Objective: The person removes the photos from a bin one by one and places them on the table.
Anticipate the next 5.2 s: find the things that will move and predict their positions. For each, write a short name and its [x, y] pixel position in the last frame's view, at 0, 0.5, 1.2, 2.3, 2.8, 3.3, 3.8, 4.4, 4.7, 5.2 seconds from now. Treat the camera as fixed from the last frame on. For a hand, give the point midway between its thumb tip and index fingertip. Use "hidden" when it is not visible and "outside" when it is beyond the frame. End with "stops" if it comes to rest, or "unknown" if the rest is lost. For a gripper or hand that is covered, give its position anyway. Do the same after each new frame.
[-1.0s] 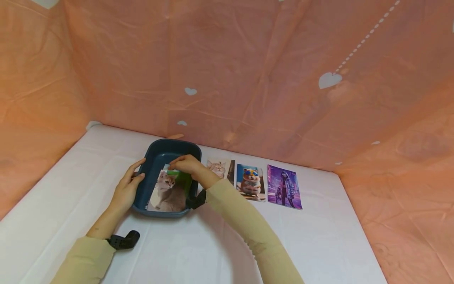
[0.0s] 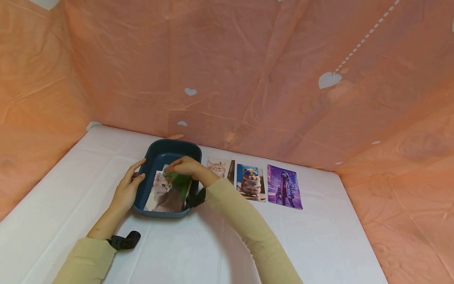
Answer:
photo of a cat on a green background: [167, 192] [166, 190] [170, 182] [213, 203] [215, 216] [214, 220] stops
right hand: [161, 172] [162, 171] [172, 161] [214, 182] [215, 196] [214, 198] [220, 199] [231, 193] [228, 189] [209, 178]

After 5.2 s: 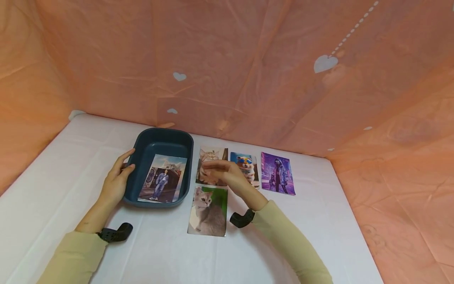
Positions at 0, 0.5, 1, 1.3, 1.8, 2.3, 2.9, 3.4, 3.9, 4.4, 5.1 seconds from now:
photo of a person in blue on a street: [161, 184] [161, 184] [161, 184] [161, 184] [161, 184] [157, 185] [154, 185] [155, 186] [154, 184] [162, 179] [200, 186]
right hand: [203, 168] [177, 159] [159, 156] [156, 157] [156, 163] [154, 165] [152, 166] [152, 170] [155, 166] [168, 160] [205, 169]

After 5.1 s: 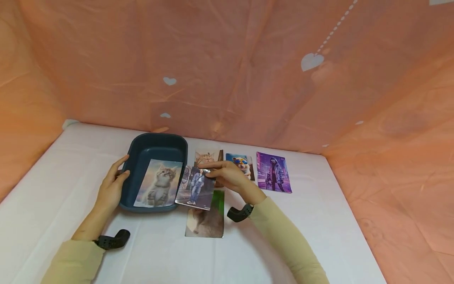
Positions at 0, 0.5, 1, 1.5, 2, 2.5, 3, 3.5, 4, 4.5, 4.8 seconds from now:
photo of a person in blue on a street: [196, 188] [214, 194] [228, 197] [239, 202] [239, 203] [230, 209] stops
right hand: [200, 170] [217, 177] [231, 182] [240, 188] [240, 185] [241, 178] [230, 169] [208, 159] [185, 155] [167, 148] [161, 144]

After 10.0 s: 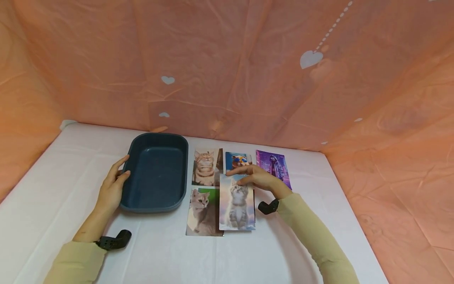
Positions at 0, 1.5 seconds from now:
photo of a fluffy kitten on a pastel background: [237, 202] [275, 215]
right hand: [229, 180] [266, 193]

